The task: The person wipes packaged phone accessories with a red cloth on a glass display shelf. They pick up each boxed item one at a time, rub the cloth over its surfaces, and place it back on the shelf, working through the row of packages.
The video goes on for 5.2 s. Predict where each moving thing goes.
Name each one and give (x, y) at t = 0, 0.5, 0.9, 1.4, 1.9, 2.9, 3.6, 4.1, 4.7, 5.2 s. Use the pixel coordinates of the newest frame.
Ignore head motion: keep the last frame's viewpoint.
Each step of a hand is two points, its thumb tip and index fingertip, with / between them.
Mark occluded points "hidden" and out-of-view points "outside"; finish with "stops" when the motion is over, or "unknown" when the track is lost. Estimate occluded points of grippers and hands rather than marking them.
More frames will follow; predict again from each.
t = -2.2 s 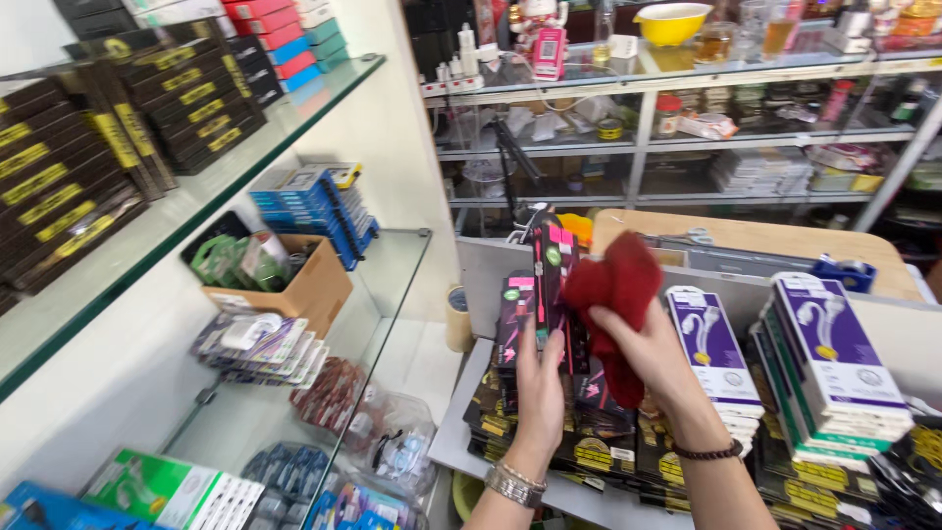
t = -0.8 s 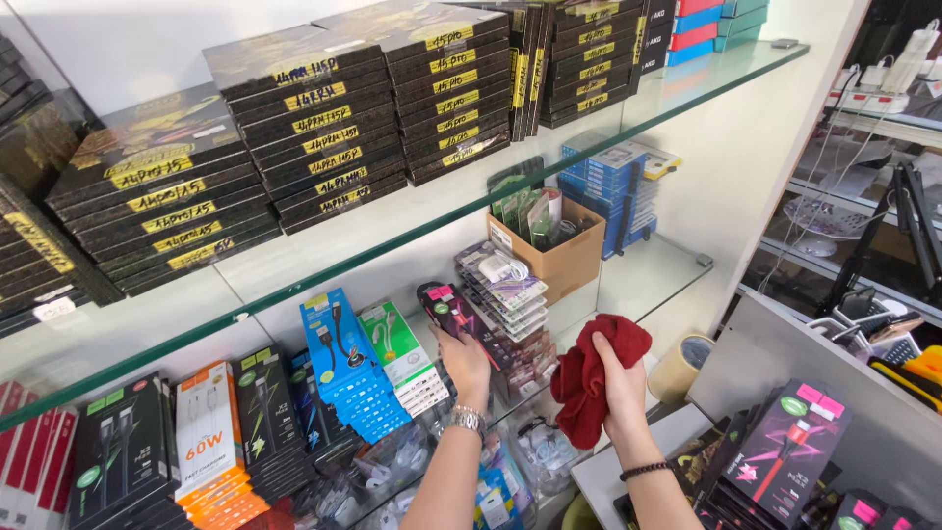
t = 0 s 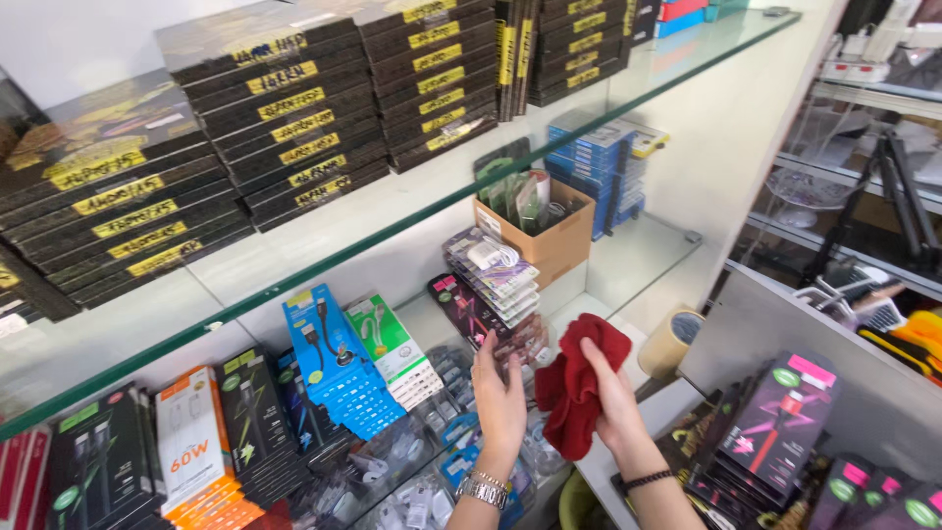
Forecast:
red cloth: (577, 383) (844, 448) (843, 438) (622, 351) (505, 356) (498, 364) (534, 381) (593, 396) (582, 401) (597, 422)
black and pink cable box: (777, 420) (777, 420) (735, 379) (571, 431) (502, 439) (460, 336) (476, 319) (438, 298) (472, 321) (472, 321)
black and pink cable box: hidden hidden hidden (772, 428) (772, 428) (772, 428) (772, 428) (772, 428) (772, 428) (762, 365)
left hand: (515, 357)/(491, 331) (753, 392)/(719, 372) (724, 382)/(716, 366) (572, 426)/(562, 397) (500, 408)/(487, 384) (452, 343)/(475, 326) (473, 348)/(470, 334) (452, 294)/(429, 292) (691, 380)/(683, 343) (761, 433)/(692, 368)
right hand: (588, 343)/(578, 334) (894, 402)/(866, 384) (841, 420)/(834, 403) (603, 323)/(611, 304) (500, 339)/(501, 316) (497, 401)/(506, 348) (524, 368)/(519, 354) (593, 370)/(590, 362) (587, 375)/(590, 368) (616, 386)/(600, 376)

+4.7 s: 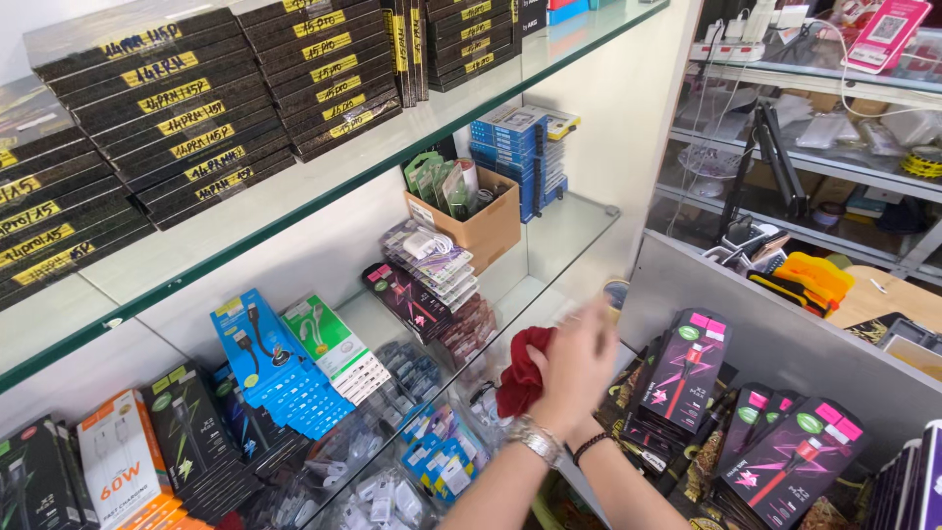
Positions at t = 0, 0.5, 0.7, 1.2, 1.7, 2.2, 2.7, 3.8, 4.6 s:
red cloth: (525, 371) (540, 388) (567, 369) (532, 308) (509, 308) (493, 374) (516, 371) (531, 406) (528, 389)
black and pink cable box: (684, 368) (668, 312) (504, 304) (510, 371) (483, 342) (421, 339) (396, 293) stops
black and pink cable box: hidden (679, 368) (679, 368) (679, 368) (679, 368) (679, 368) (679, 368) (684, 360) (469, 348)
left hand: (610, 333)/(602, 302) (673, 372)/(615, 324) (507, 326)/(490, 315) (495, 374)/(491, 361) (487, 379)/(470, 361) (418, 339)/(422, 344) (381, 286)/(352, 286) (710, 416)/(640, 344) (466, 336)/(465, 327)
right hand: (527, 346)/(531, 340) (553, 352)/(540, 346) (586, 336)/(548, 334) (520, 290)/(530, 275) (494, 291)/(489, 281) (463, 361)/(471, 332) (509, 353)/(511, 340) (529, 375)/(527, 371) (510, 365)/(509, 351)

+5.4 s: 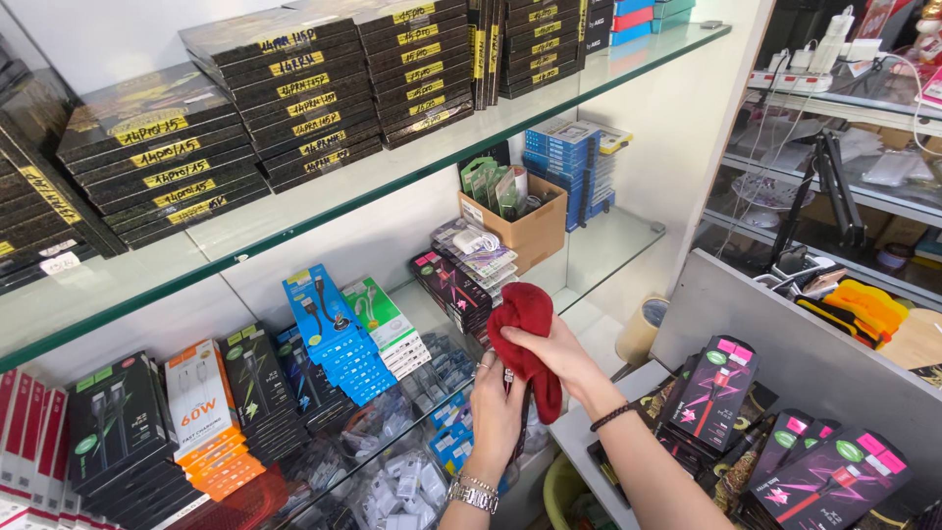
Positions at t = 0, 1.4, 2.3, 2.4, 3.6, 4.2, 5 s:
red cloth: (524, 339) (520, 323) (531, 364) (545, 386) (538, 365) (511, 357) (568, 396)
black and pink cable box: (515, 397) (450, 291) (440, 268) (440, 268) (440, 268) (440, 268) hidden
black and pink cable box: (712, 392) (712, 392) (712, 392) (716, 395) (477, 335) (467, 322) (448, 272)
left hand: (521, 372)/(512, 354) (459, 305)/(449, 300) (622, 335)/(621, 317) (712, 394)/(681, 352) (483, 331)/(482, 323) (468, 333)/(464, 331) (445, 266)/(410, 254)
right hand: (505, 332)/(507, 310) (506, 303)/(506, 292) (546, 338)/(569, 336) (555, 352)/(567, 350) (528, 343)/(529, 329) (500, 333)/(500, 319) (558, 369)/(559, 361)

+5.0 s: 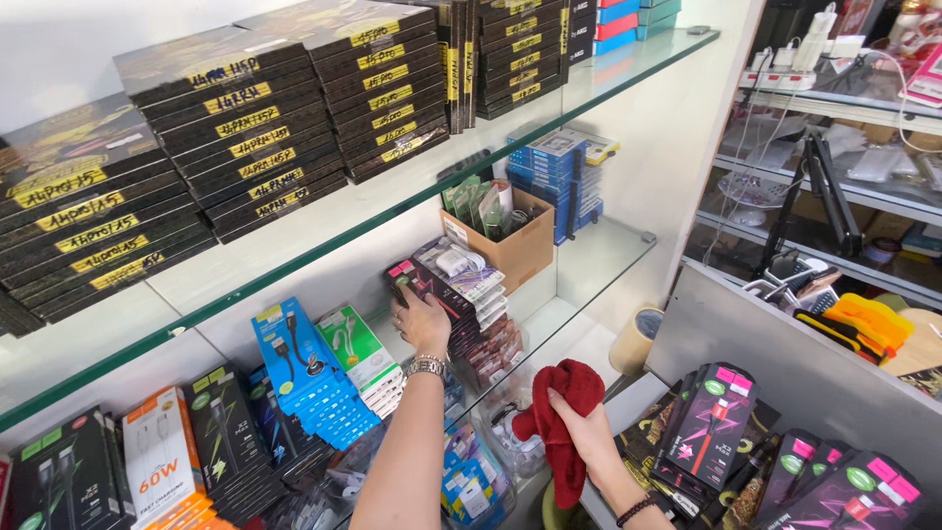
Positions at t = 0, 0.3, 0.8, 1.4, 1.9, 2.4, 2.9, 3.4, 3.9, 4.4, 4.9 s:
red cloth: (562, 420) (566, 442) (587, 452) (588, 422) (594, 355) (595, 341) (541, 366) (506, 386) (534, 382) (555, 403) (572, 467)
black and pink cable box: (709, 424) (709, 424) (718, 389) (554, 352) (582, 437) (567, 392) (504, 368) (440, 340) (422, 299) (425, 283) (425, 283)
left hand: (428, 287)/(391, 275) (573, 322)/(561, 293) (727, 438)/(667, 387) (544, 323)/(542, 312) (590, 387)/(584, 362) (586, 375)/(581, 363) (480, 331)/(488, 322) (413, 323)/(421, 309) (425, 322)/(405, 310) (464, 297)/(434, 274) (744, 485)/(682, 405)
right hand: (551, 392)/(552, 382) (558, 398)/(553, 390) (616, 413)/(611, 395) (575, 398)/(584, 365) (588, 334)/(589, 320) (593, 320)/(582, 310) (526, 346)/(524, 329) (492, 370)/(494, 341) (532, 348)/(529, 340) (556, 373)/(554, 364) (590, 427)/(572, 435)

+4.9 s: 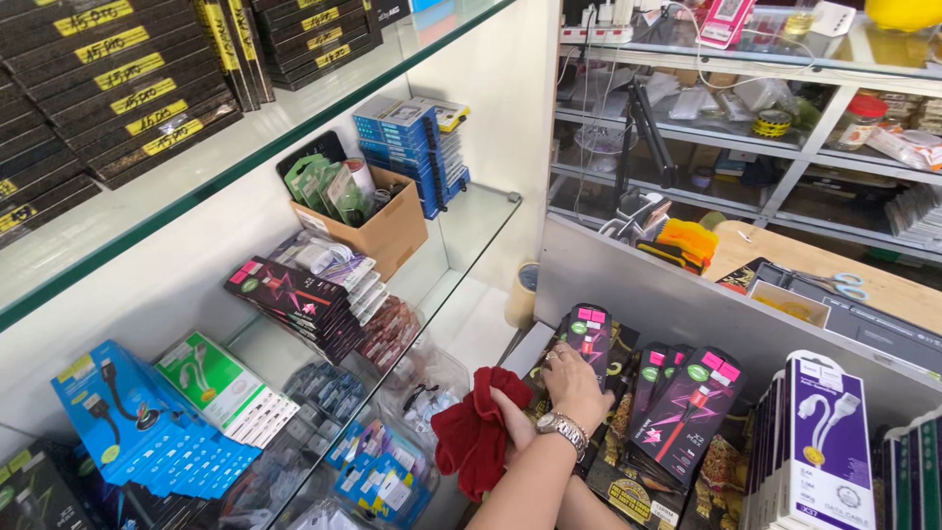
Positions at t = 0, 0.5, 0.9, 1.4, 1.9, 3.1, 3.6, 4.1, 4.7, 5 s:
red cloth: (477, 427) (482, 370) (405, 386) (398, 340) (392, 389) (483, 387) (512, 428) (470, 338) (439, 332) (438, 369)
black and pink cable box: (587, 342) (434, 312) (335, 369) (360, 405) (311, 365) (281, 279) stops
black and pink cable box: hidden (564, 364) (564, 364) (564, 364) (564, 364) (577, 370) (545, 298) (447, 342) (410, 376) (373, 352)
left hand: (617, 396)/(561, 343) (415, 315)/(414, 309) (322, 355)/(323, 333) (362, 393)/(349, 375) (312, 354)/(313, 347) (585, 340)/(572, 326) (566, 339)/(529, 298) (437, 354)/(429, 346) (433, 374)/(413, 351) (368, 335)/(360, 327)
right hand: (486, 385)/(472, 397) (475, 354)/(469, 338) (386, 387)/(396, 358) (379, 319)/(372, 308) (378, 378)/(376, 356) (466, 369)/(476, 343) (512, 374)/(495, 377) (452, 329)/(472, 298) (427, 323)/(421, 308) (425, 355)/(417, 341)

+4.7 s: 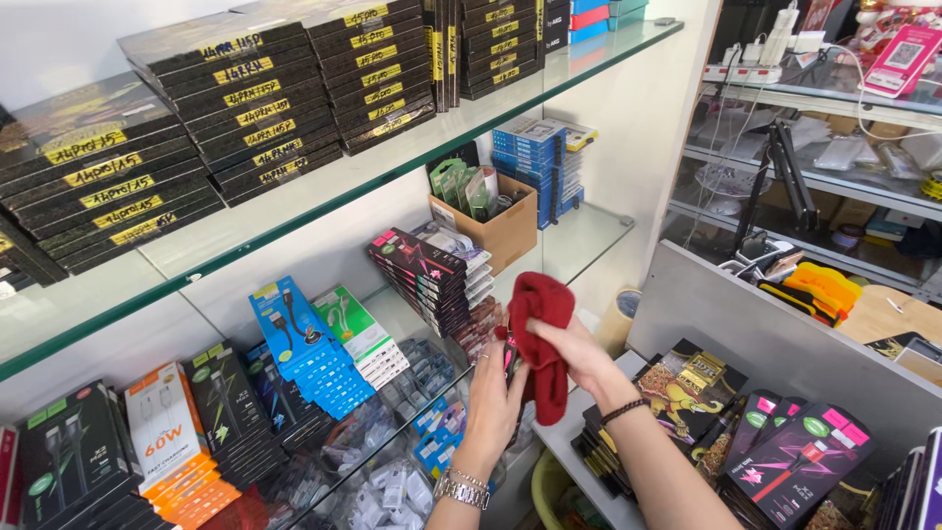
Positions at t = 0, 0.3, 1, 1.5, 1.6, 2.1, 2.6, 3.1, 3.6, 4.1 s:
red cloth: (540, 336) (531, 371) (534, 376) (484, 341) (479, 348) (501, 319) (445, 431) (440, 442) (477, 488) (592, 435)
black and pink cable box: (509, 368) (483, 337) (418, 251) stops
stack of green and white cable boxes: (359, 334) (359, 334) (359, 334) (359, 334) (359, 334) (359, 334) (359, 334) (364, 325) (450, 373) (667, 391)
left hand: (530, 371)/(515, 347) (482, 321)/(474, 313) (410, 229)/(363, 257) (384, 225)/(424, 242) (389, 234)/(420, 260) (380, 231)/(423, 235) (426, 399)/(403, 391) (418, 393)/(400, 383) (471, 437)/(478, 427) (645, 400)/(630, 407)
right hand: (531, 325)/(526, 311) (522, 355)/(515, 341) (523, 349)/(526, 339) (466, 324)/(467, 307) (465, 327)/(473, 309) (491, 308)/(506, 282) (441, 331)/(450, 360) (379, 331)/(409, 335) (506, 381)/(497, 383) (662, 428)/(660, 426)

